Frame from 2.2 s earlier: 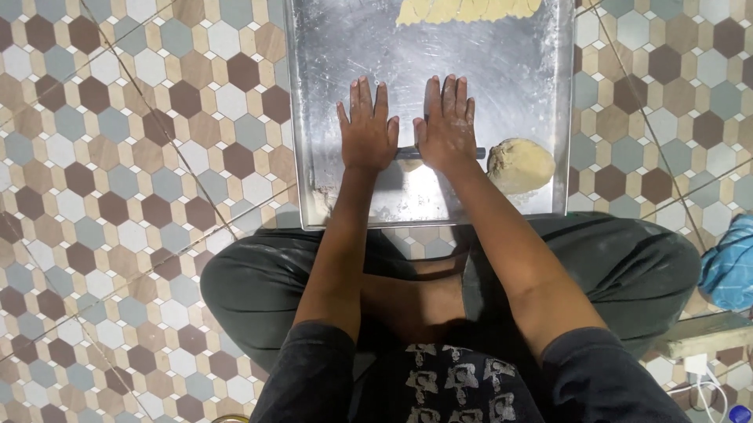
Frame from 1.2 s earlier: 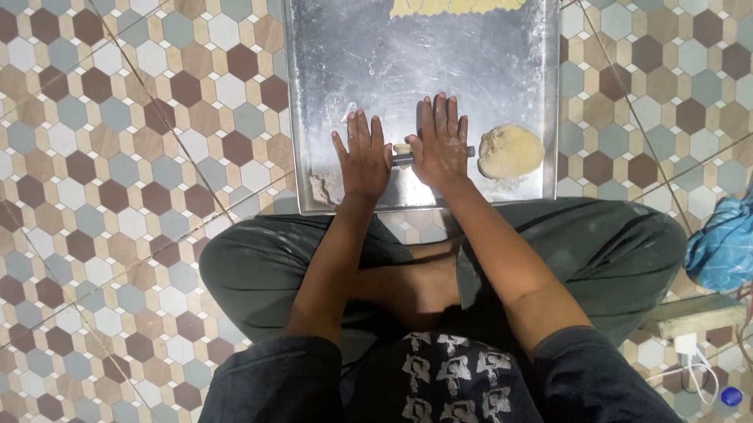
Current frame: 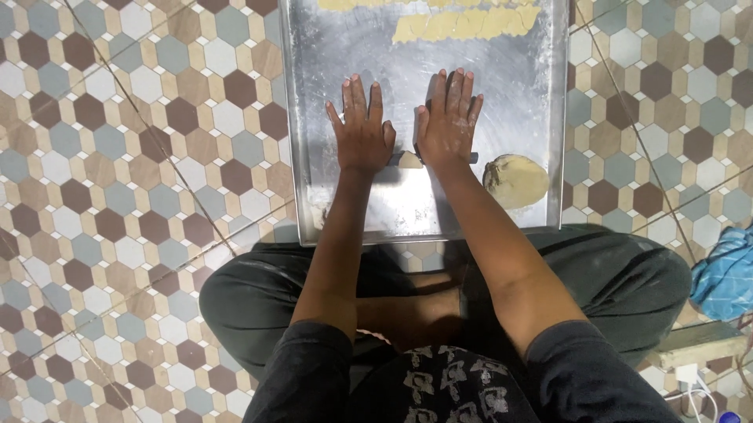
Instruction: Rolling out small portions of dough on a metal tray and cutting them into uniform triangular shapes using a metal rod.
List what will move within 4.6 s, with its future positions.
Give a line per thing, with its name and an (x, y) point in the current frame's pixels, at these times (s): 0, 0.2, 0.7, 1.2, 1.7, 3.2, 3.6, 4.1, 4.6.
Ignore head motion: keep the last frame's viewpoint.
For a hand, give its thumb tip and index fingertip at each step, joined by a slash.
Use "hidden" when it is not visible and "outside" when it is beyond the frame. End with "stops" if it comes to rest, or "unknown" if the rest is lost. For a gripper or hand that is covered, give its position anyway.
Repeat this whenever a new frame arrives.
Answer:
dark metal rod: (414, 160) (415, 161) (413, 156) (412, 167) (410, 177) (416, 155) (419, 154) (417, 161) (414, 173)
small flattened dough piece: (409, 160) (410, 160) (408, 158) (408, 168) (407, 178) (409, 155) (412, 154) (411, 163) (406, 175)
left hand: (388, 126)/(374, 86) (387, 125)/(369, 86) (389, 133)/(383, 95) (392, 153)/(381, 127) (390, 167)/(373, 142) (386, 119)/(369, 90) (387, 107)/(369, 83) (384, 132)/(372, 96) (386, 157)/(373, 128)
right hand: (421, 109)/(444, 74) (424, 109)/(448, 74) (427, 107)/(457, 74) (430, 131)/(451, 96) (432, 154)/(448, 114) (431, 118)/(449, 76) (431, 106)/(451, 68) (422, 120)/(451, 86) (422, 154)/(442, 122)

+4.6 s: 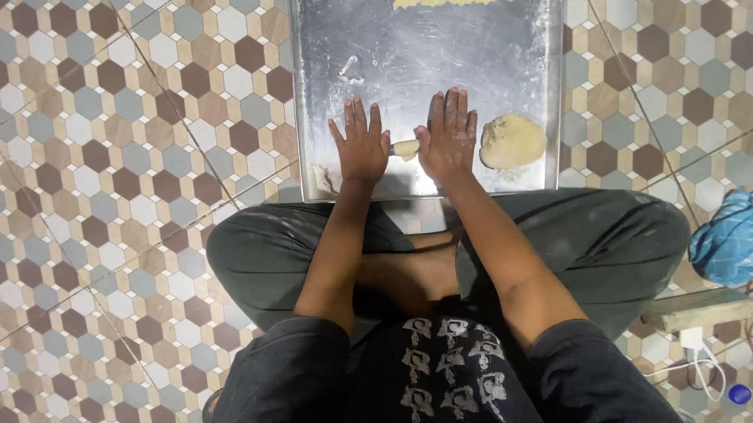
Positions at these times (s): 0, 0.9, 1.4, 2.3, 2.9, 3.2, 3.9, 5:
dark metal rod: (413, 147) (415, 149) (409, 146) (417, 118) (415, 117) (415, 118) (416, 139) (412, 143)
small flattened dough piece: (406, 149) (406, 151) (405, 143) (413, 118) (414, 113) (413, 116) (411, 145) (409, 142)
left hand: (387, 133)/(375, 105) (383, 124)/(370, 100) (385, 118)/(372, 92) (389, 69)/(367, 41) (387, 61)/(366, 34) (388, 71)/(366, 42) (386, 114)/(367, 84) (386, 116)/(368, 87)
right hand: (420, 125)/(440, 96) (417, 159)/(431, 106) (410, 127)/(451, 87) (430, 69)/(457, 33) (445, 65)/(463, 28) (443, 73)/(462, 36) (431, 128)/(455, 80) (415, 120)/(458, 84)

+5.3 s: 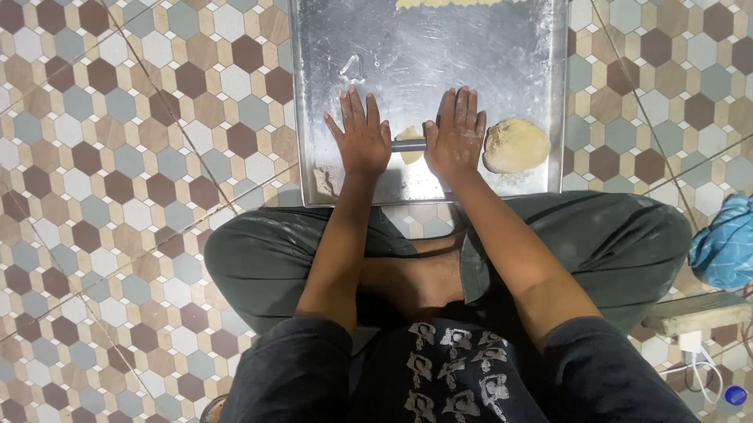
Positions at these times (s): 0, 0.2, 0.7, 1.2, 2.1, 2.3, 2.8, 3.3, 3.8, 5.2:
dark metal rod: (413, 145) (413, 142) (410, 142) (409, 140) (411, 144) (410, 148) (410, 154) (407, 155) (408, 154) (415, 123)
left hand: (385, 122)/(369, 96) (384, 123)/(369, 97) (381, 114)/(366, 86) (384, 115)/(369, 83) (388, 135)/(373, 107) (388, 140)/(372, 113) (387, 155)/(372, 129) (389, 160)/(375, 131) (386, 144)/(372, 115) (388, 80)/(367, 48)
right hand: (429, 122)/(452, 93) (428, 123)/(450, 95) (405, 133)/(442, 83) (406, 123)/(446, 74) (426, 114)/(448, 85) (425, 121)/(446, 89) (424, 135)/(442, 103) (422, 139)/(439, 109) (426, 128)/(443, 98) (428, 64)/(455, 31)

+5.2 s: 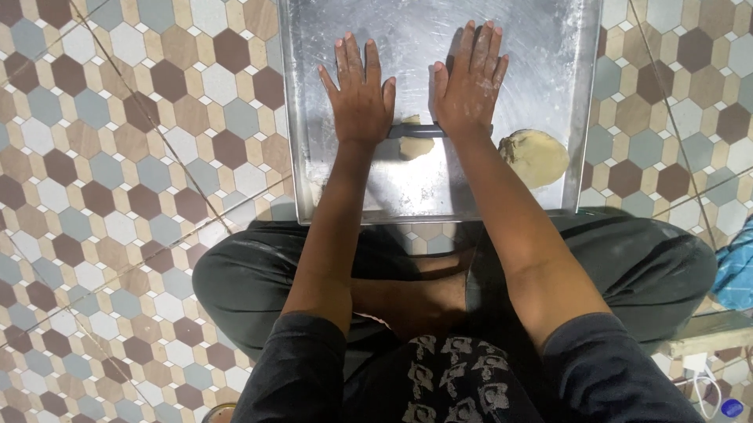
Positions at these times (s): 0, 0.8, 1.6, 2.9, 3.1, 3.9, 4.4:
dark metal rod: (421, 130) (419, 142) (429, 142) (404, 146) (410, 156) (416, 124) (421, 110)
small flattened dough piece: (414, 137) (413, 153) (416, 150) (422, 129) (422, 129) (417, 125) (417, 119)
left hand: (392, 79)/(368, 41) (391, 110)/(375, 74) (410, 135)/(404, 132) (346, 134)/(338, 114) (383, 142)/(368, 101) (391, 115)/(377, 84) (398, 85)/(380, 54)
right hand: (438, 63)/(473, 25) (438, 95)/(472, 59) (443, 156)/(443, 132) (443, 174)/(444, 160) (433, 168)/(432, 155) (443, 121)/(472, 87) (450, 92)/(468, 49)

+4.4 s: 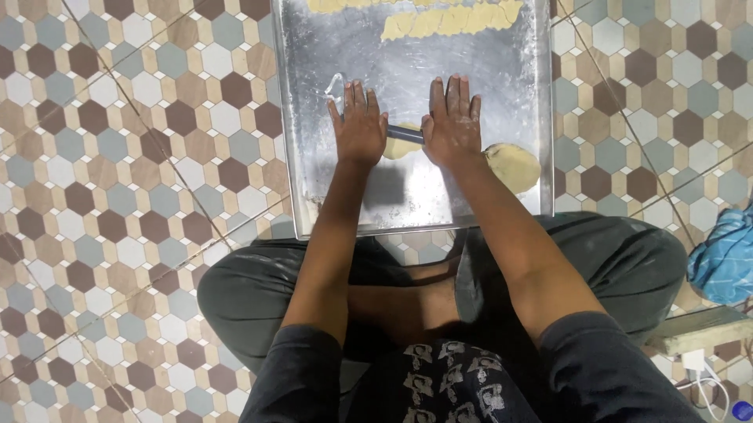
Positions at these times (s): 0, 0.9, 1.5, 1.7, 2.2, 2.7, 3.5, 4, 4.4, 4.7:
dark metal rod: (406, 134) (407, 127) (405, 142) (406, 144) (406, 133) (405, 131) (405, 156) (400, 166) (403, 160) (402, 151)
small flattened dough piece: (402, 140) (404, 131) (409, 126) (409, 126) (407, 128) (408, 124) (405, 136) stops
left hand: (385, 115)/(369, 91) (392, 112)/(378, 84) (402, 169)/(374, 128) (401, 169)/(371, 129) (394, 134)/(371, 107) (389, 144)/(378, 105) (405, 194)/(377, 155) (390, 199)/(371, 166) (365, 170)/(359, 161) (374, 164)/(361, 151)
right hand: (429, 116)/(440, 82) (418, 108)/(442, 70) (422, 139)/(442, 105) (421, 138)/(441, 105) (426, 107)/(443, 77) (426, 102)/(443, 68) (421, 150)/(441, 120) (428, 181)/(433, 145) (441, 168)/(436, 153) (433, 153)/(434, 132)

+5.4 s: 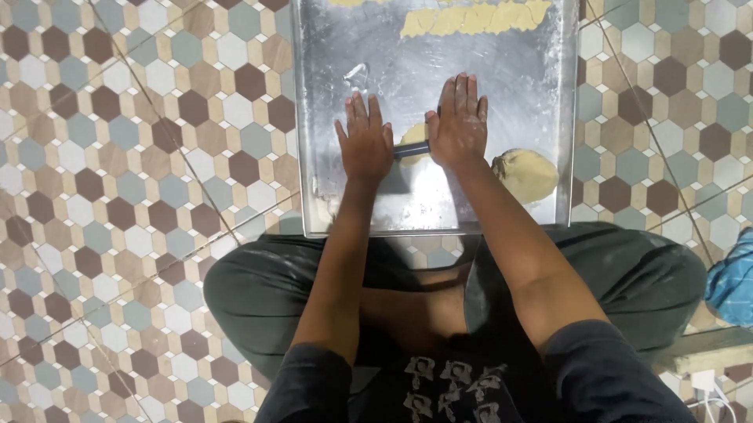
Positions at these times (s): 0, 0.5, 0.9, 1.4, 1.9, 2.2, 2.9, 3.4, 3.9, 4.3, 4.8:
dark metal rod: (413, 148) (413, 145) (413, 153) (412, 165) (413, 149) (414, 141) (417, 162) (417, 162) (419, 153) stops
small flattened dough piece: (414, 142) (415, 149) (414, 144) (415, 146) (417, 147) (417, 151) (418, 144) (417, 153) (419, 160) stops
left hand: (388, 130)/(370, 99) (384, 115)/(364, 85) (387, 135)/(370, 106) (387, 151)/(368, 128) (384, 119)/(360, 93) (382, 100)/(358, 73) (393, 147)/(373, 120) (388, 138)/(364, 114) (384, 110)/(359, 84) (386, 119)/(362, 93) (385, 113)/(360, 90)
right hand: (431, 116)/(453, 83) (434, 107)/(452, 66) (431, 126)/(454, 88) (434, 144)/(454, 113) (432, 111)/(456, 74) (425, 92)/(451, 56) (437, 137)/(462, 103) (442, 123)/(472, 95) (434, 96)/(467, 70) stops

